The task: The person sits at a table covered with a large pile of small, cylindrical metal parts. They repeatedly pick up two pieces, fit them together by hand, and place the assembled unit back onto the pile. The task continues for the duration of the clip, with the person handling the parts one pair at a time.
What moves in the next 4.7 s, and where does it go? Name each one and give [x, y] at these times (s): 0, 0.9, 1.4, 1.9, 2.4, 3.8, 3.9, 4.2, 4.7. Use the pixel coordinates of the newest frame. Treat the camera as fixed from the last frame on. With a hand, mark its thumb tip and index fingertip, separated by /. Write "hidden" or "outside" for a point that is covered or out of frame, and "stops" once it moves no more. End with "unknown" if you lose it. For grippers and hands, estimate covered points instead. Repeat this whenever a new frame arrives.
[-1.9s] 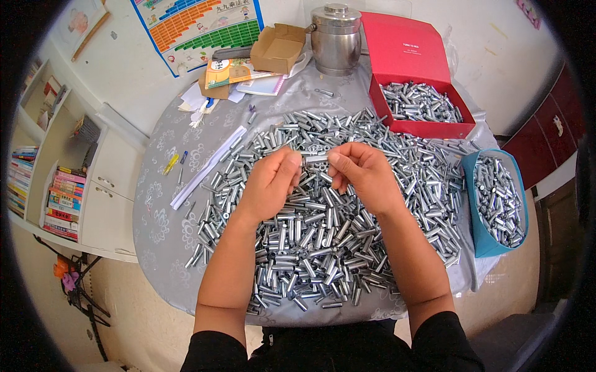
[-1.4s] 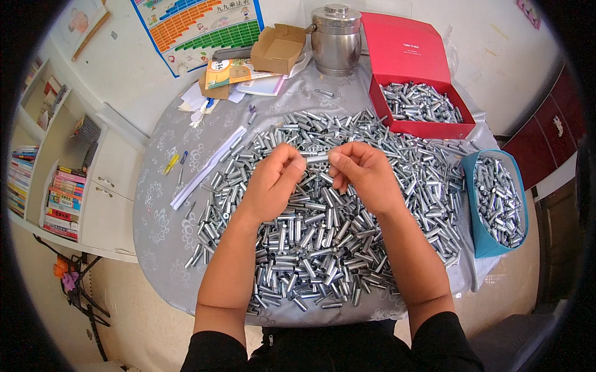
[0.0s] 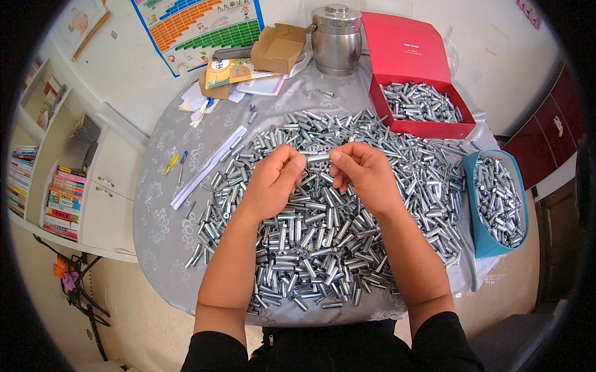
silver cylindrical metal sleeve bolt: hidden hidden hidden [290, 216] [301, 193] [316, 156] stops
left hand: [299, 153]/[299, 171] [296, 153]/[298, 164] [302, 165]/[302, 153] [258, 137]/[252, 126] [277, 148]/[277, 139] [302, 159]/[305, 155] stops

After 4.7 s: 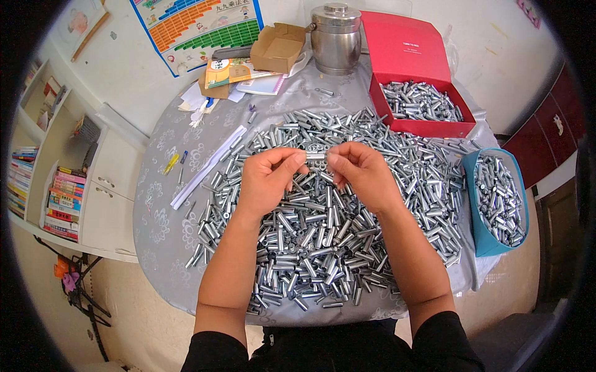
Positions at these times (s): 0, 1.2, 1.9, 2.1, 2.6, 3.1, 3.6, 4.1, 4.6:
silver cylindrical metal sleeve bolt: hidden hidden hidden [305, 226] [315, 161] [314, 161] [313, 160] [311, 163] [315, 160]
left hand: [300, 156]/[304, 155] [297, 154]/[302, 156] [234, 132]/[229, 118] [243, 134]/[245, 124] [302, 166]/[305, 152] [300, 160]/[301, 159] [298, 161]/[299, 169] stops
right hand: [331, 156]/[327, 156] [326, 168]/[327, 156] [318, 236]/[313, 227] [314, 226]/[312, 217] [329, 160]/[329, 166] [329, 158]/[329, 162] stops

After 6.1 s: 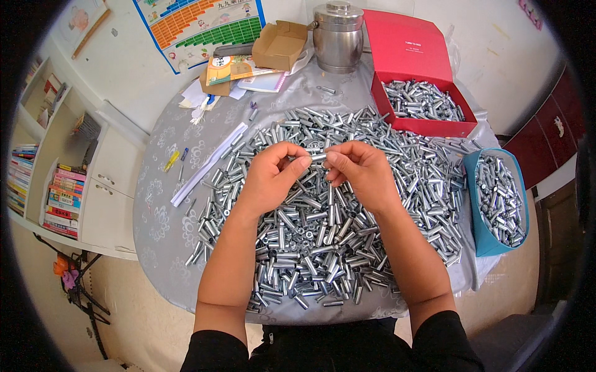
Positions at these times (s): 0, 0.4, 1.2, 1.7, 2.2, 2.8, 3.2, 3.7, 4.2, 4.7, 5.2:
silver cylindrical metal sleeve bolt: hidden hidden [295, 198] [314, 157] [312, 153] [315, 154] [316, 156] [315, 154] [315, 154] [310, 152] [316, 155]
left hand: [305, 161]/[304, 157] [266, 137]/[263, 129] [254, 132]/[253, 126] [304, 162]/[306, 150] [298, 153]/[301, 158] [300, 153]/[304, 157] [300, 153]/[304, 156] [300, 151]/[303, 156] [298, 149]/[302, 158] [295, 145]/[297, 158] [301, 152]/[304, 150]
right hand: [333, 153]/[330, 154] [323, 182]/[320, 163] [310, 203]/[313, 194] [329, 157]/[330, 162] [329, 161]/[329, 155] [329, 154]/[327, 148] [327, 161]/[325, 153] [328, 162]/[327, 152] [331, 155]/[327, 154] [339, 151]/[341, 135] [329, 159]/[332, 146]

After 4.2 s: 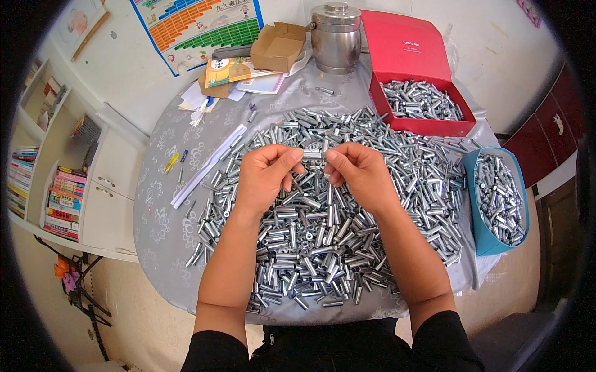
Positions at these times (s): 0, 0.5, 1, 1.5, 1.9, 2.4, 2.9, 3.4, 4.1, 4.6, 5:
left hand: [296, 150]/[300, 159] [293, 147]/[295, 159] [299, 153]/[303, 151] [303, 160]/[307, 154] [271, 144]/[273, 139] [232, 131]/[232, 126] [294, 159]/[298, 149] [296, 154]/[298, 154] stops
right hand: [329, 155]/[326, 155] [337, 152]/[339, 136] [328, 160]/[330, 147] [324, 167]/[323, 155] [343, 153]/[342, 142] [305, 231]/[293, 225] [321, 161]/[323, 171] [322, 162]/[325, 162] [325, 162]/[324, 154] stops

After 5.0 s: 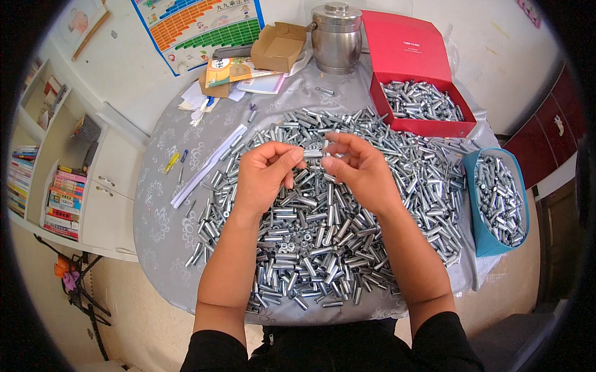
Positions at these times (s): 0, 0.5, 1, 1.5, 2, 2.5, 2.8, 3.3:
left hand: [298, 152]/[300, 153] [298, 151]/[301, 152] [298, 151]/[300, 152] [300, 155]/[302, 149] [271, 136]/[272, 126] [261, 135]/[259, 121] [262, 136]/[259, 121] [278, 141]/[281, 131]
right hand: [327, 159]/[326, 151] [327, 158]/[326, 152] [330, 160]/[328, 149] [327, 161]/[324, 152] [344, 150]/[348, 135] [332, 230]/[322, 220] [331, 232]/[325, 220] [327, 200]/[330, 192]

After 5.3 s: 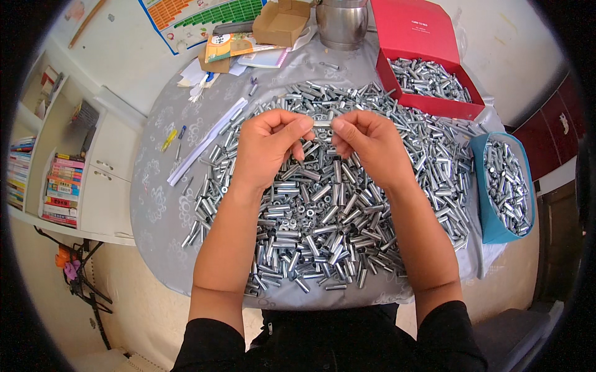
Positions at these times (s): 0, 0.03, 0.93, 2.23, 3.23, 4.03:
silver cylindrical metal sleeve bolt: [321, 124] [321, 122] [322, 125] [319, 126] [364, 110] hidden
left hand: [305, 120]/[307, 123] [305, 120]/[306, 123] [308, 121]/[309, 124] [303, 117]/[304, 133] [317, 206]/[313, 197] [318, 150]/[316, 142]
right hand: [335, 126]/[331, 123] [335, 126]/[331, 123] [338, 125]/[334, 125] [338, 126]/[335, 122] [358, 115]/[360, 102] [344, 119]/[345, 135]

